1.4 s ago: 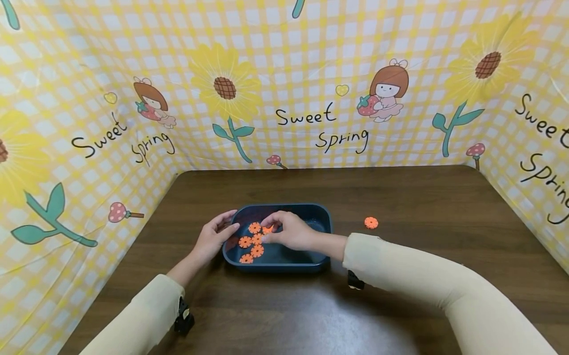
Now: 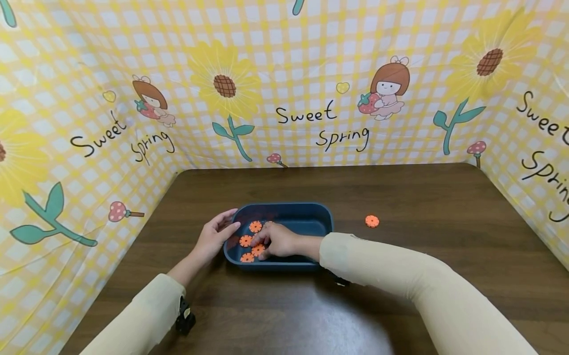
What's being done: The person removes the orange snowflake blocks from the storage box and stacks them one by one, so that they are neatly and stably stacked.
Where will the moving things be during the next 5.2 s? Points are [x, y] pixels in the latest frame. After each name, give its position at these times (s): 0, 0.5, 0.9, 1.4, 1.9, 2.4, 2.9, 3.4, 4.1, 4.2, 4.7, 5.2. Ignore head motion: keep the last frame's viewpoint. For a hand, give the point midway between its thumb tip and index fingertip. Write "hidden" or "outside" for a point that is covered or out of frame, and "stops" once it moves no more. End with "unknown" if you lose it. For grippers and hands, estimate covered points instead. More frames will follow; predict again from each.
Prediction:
orange snowflake block: [258, 251] [260, 252] [261, 252] [261, 251] [261, 248] [266, 248] [268, 239] [273, 227] [290, 213] [294, 212] [312, 209] [322, 211]
right hand: [245, 250] [247, 251] [248, 251] [248, 250] [250, 247] [254, 241] [258, 234] [264, 221] [282, 211] [285, 210] [301, 209] [312, 209]

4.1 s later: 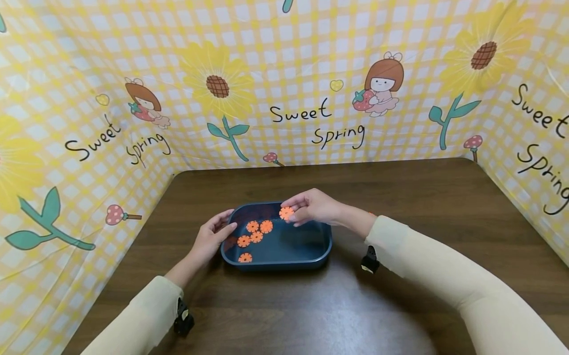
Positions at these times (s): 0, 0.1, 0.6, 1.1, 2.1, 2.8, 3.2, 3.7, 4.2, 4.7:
orange snowflake block: [286, 213] [290, 212] [308, 209] [318, 210] [364, 201] [371, 212] [370, 214] stops
right hand: [277, 211] [281, 210] [297, 209] [308, 208] [352, 202] [361, 210] [360, 213] stops

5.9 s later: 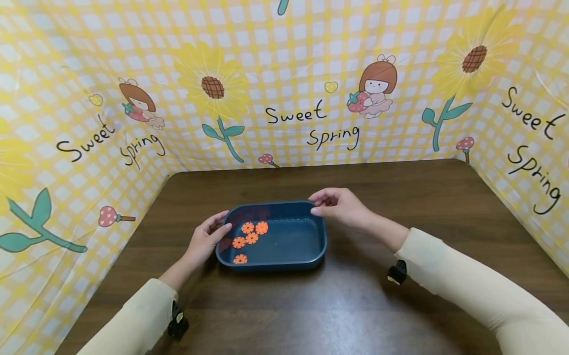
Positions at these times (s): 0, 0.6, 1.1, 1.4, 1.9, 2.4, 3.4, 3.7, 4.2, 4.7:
orange snowflake block: [240, 259] [240, 259] [240, 259] [240, 259] [241, 260] [244, 261] [243, 258] [247, 252] [255, 239] [263, 232]
right hand: [300, 205] [246, 237] [228, 255] [232, 256] [234, 256] [237, 256] [234, 253] [235, 245] [245, 237] [254, 231]

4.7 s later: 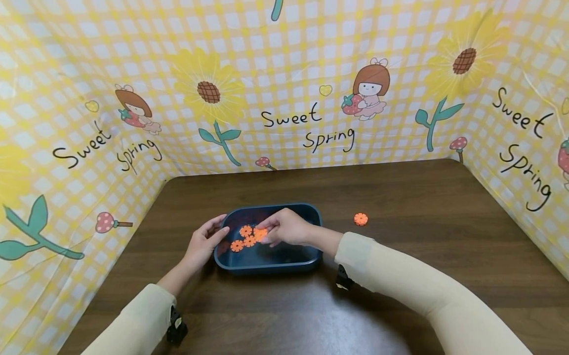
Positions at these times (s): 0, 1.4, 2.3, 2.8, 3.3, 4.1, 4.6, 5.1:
orange snowflake block: [260, 235] [251, 262] [253, 261] [255, 248] [271, 224] [301, 207] [322, 203] [348, 204]
right hand: [251, 234] [243, 259] [244, 260] [245, 243] [259, 223] [290, 207] [310, 204] [335, 205]

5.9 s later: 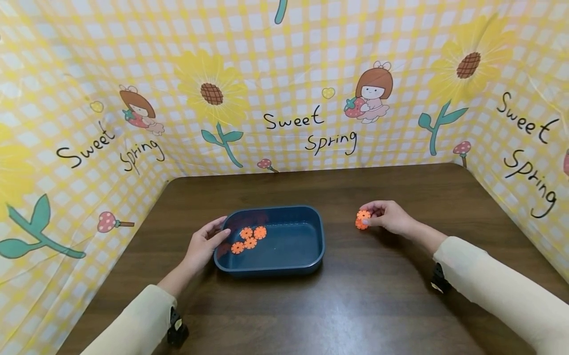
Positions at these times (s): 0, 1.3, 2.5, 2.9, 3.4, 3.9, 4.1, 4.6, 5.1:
right hand: [351, 215] [350, 222] [344, 201] [303, 204] [262, 218] [246, 230] [246, 233] stops

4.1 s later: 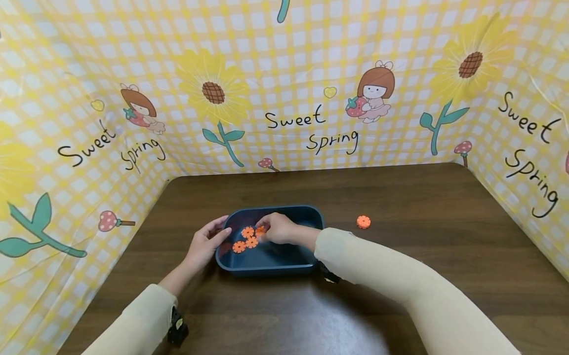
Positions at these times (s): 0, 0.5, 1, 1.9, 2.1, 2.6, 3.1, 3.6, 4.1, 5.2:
orange snowflake block: [260, 232] [261, 233] [259, 237] [258, 240] [258, 241] [256, 239] [258, 234] [267, 225] [301, 206] [349, 202]
right hand: [248, 232] [250, 233] [249, 236] [247, 239] [246, 240] [245, 238] [246, 234] [257, 225] [290, 208] [337, 204]

